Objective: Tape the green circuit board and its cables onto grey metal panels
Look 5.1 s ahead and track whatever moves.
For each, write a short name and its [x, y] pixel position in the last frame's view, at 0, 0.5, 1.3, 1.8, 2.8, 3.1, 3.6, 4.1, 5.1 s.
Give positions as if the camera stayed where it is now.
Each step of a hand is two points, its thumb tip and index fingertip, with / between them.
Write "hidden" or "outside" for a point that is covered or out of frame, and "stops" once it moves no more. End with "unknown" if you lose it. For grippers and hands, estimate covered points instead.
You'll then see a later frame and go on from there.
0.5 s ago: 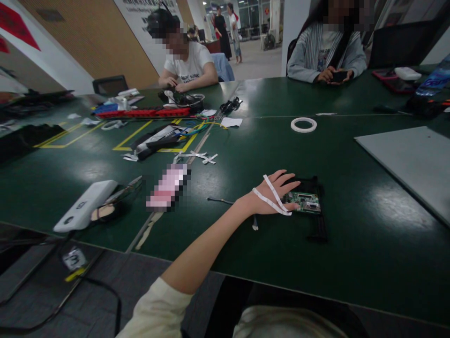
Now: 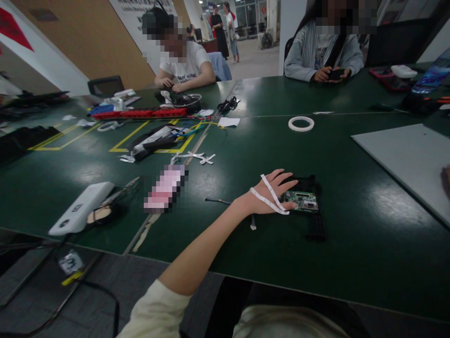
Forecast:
green circuit board in black bracket with cables: [300, 200] [300, 200] [296, 187] [291, 184] [293, 191] [294, 193] [297, 184] [295, 185] [296, 180]
grey metal panel: [415, 166] [421, 173] [390, 183] [365, 193] [334, 195] [335, 195] [323, 192] [311, 191] [308, 191]
white tape strip: [268, 203] [268, 204] [258, 194] [252, 191] [259, 197] [260, 198] [258, 194] [264, 197] [254, 187]
white tape strip: [271, 191] [272, 192] [262, 180] [257, 178] [264, 184] [265, 186] [262, 181] [267, 185] [256, 175]
white tape strip: hidden hidden [385, 152] [332, 157] [433, 155] [420, 159] [395, 156] [381, 157] [379, 156]
left hand: [296, 208]/[298, 182] [295, 219]/[299, 181] [291, 205]/[295, 162] [285, 200]/[288, 159] unknown

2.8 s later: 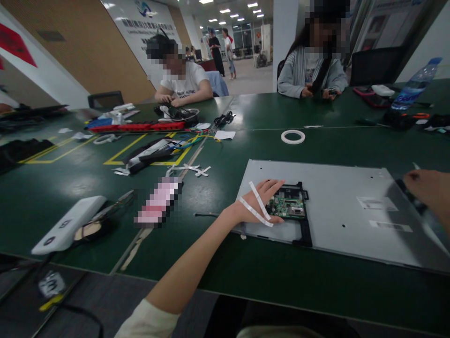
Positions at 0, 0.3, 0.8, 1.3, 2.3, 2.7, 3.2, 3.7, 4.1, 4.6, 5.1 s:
green circuit board in black bracket with cables: [286, 204] [286, 206] [289, 196] [287, 198] [288, 193] [288, 192] [287, 193] stops
grey metal panel: [325, 207] [326, 207] [314, 203] [303, 202] [302, 201] [304, 206] stops
white tape strip: [253, 210] [254, 211] [252, 207] [259, 210] [248, 200] stops
white tape strip: [257, 197] [259, 199] [255, 194] [261, 197] [250, 188] stops
white tape strip: [416, 166] [404, 170] [380, 168] [368, 168] [366, 168] [366, 168] [365, 167] [364, 168] [364, 169] stops
right hand: [407, 180]/[409, 181] [397, 178]/[400, 183] [376, 176]/[380, 185] [364, 177]/[367, 185] [362, 178]/[365, 184] [362, 178]/[363, 182] [360, 178]/[361, 179] [359, 179]/[360, 182] [360, 178]/[362, 185] stops

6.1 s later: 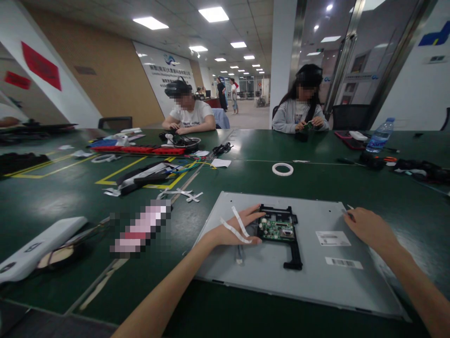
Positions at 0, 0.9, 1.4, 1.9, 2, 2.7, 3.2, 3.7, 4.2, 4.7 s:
white tape strip: [235, 232] [237, 232] [238, 232] [240, 231] [244, 240] [247, 248] [246, 246] [250, 255] [241, 243] [247, 248]
white tape strip: [240, 222] [241, 222] [242, 220] [243, 218] [248, 225] [250, 233] [248, 230] [253, 239] [241, 227] [249, 232]
white tape strip: [350, 207] [352, 208] [329, 203] [293, 244] [287, 256] [287, 249] [286, 245] [286, 250] [286, 229] [289, 242]
left hand: [258, 245]/[265, 213] [260, 242]/[268, 214] [261, 242]/[269, 214] [269, 226]/[274, 206] [276, 235]/[283, 223] [279, 245]/[278, 249] [278, 238]/[278, 231] [282, 252]/[284, 255] [273, 233]/[271, 239] [280, 247]/[281, 252]
right hand: [346, 215]/[349, 221] [349, 215]/[352, 221] [328, 217]/[319, 203] [298, 270]/[283, 253] [294, 279]/[281, 271] [293, 256]/[282, 246] [294, 252]/[286, 256] [291, 258]/[284, 262] [297, 250]/[290, 241] [296, 252]/[291, 233]

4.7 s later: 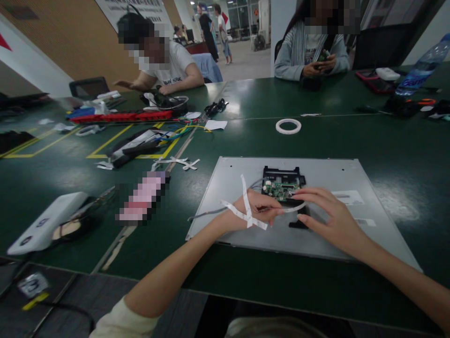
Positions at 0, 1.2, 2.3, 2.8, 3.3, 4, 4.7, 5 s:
white tape strip: [245, 217] [243, 209] stops
white tape strip: [247, 200] [243, 193] [240, 190] [238, 189] [238, 189] [240, 191] stops
white tape strip: [292, 208] [288, 203] [288, 200] [287, 201] [286, 200] [286, 200] [286, 198] [286, 206]
left hand: [282, 214]/[284, 219] [276, 196]/[261, 208] [271, 190]/[260, 201] [273, 191]/[260, 202] [270, 187]/[255, 202] [271, 190]/[258, 201] [268, 188]/[258, 200] [271, 190]/[269, 184]
right hand: [301, 218]/[295, 198] [303, 210]/[316, 227] [305, 210]/[318, 229] [302, 212]/[319, 230] [305, 209]/[320, 229] [304, 210]/[321, 227] [304, 210]/[319, 228] [302, 218]/[317, 232]

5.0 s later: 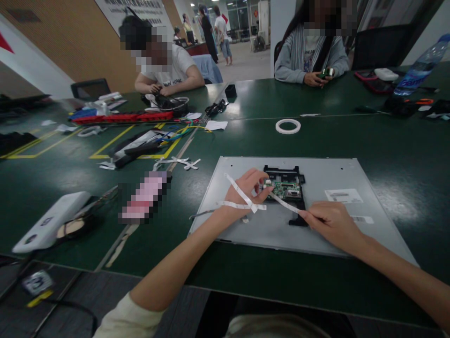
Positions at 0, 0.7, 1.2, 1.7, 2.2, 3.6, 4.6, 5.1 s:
white tape strip: [243, 206] [246, 213] [245, 209] [244, 208] [246, 209] [273, 158] [273, 161] [274, 163]
white tape strip: [241, 192] [248, 198] [247, 195] [247, 194] [247, 195] [276, 148] [277, 153] [278, 154]
white tape strip: [285, 204] [288, 211] [288, 209] [287, 207] [288, 203] [296, 172] stops
left hand: [270, 189]/[268, 182] [280, 208]/[262, 213] [277, 200]/[262, 205] [276, 200]/[261, 206] [275, 196]/[263, 206] [293, 157]/[282, 161] [291, 163]/[281, 165] [291, 164]/[283, 165]
right hand: [301, 215]/[315, 229] [300, 218]/[315, 230] [301, 219]/[314, 229] [302, 217]/[314, 228] [303, 213]/[314, 226] [305, 178]/[310, 195] [303, 179]/[307, 189] [304, 180]/[308, 192]

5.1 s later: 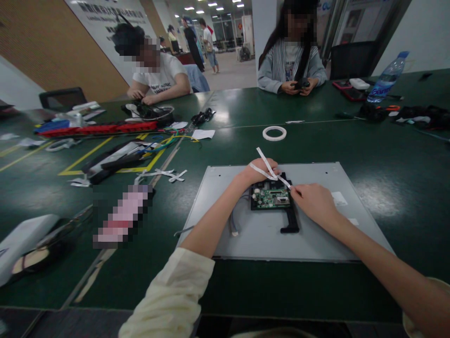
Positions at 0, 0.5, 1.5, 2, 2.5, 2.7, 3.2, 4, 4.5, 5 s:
white tape strip: [263, 172] [263, 172] [264, 171] [263, 168] [261, 167] [257, 165] [257, 164] [277, 176] [281, 181] [250, 153]
white tape strip: [266, 163] [267, 163] [267, 162] [264, 159] [262, 158] [259, 157] [258, 157] [284, 161] [291, 165] [290, 176]
left hand: [279, 173]/[272, 174] [279, 172]/[272, 174] [279, 172]/[272, 170] [277, 170]/[269, 170] [274, 168]/[268, 171] [274, 168]/[267, 171] [271, 170]/[267, 172] [286, 165]/[284, 166] [291, 172]/[289, 173] [277, 147]/[267, 155]
right hand: [292, 188]/[297, 199] [293, 189]/[298, 198] [299, 193]/[303, 202] [299, 194]/[303, 202] [299, 194]/[304, 202] [299, 194]/[304, 202] [299, 194]/[305, 203] [303, 182]/[294, 199] [293, 192]/[293, 190] [307, 182]/[311, 193]

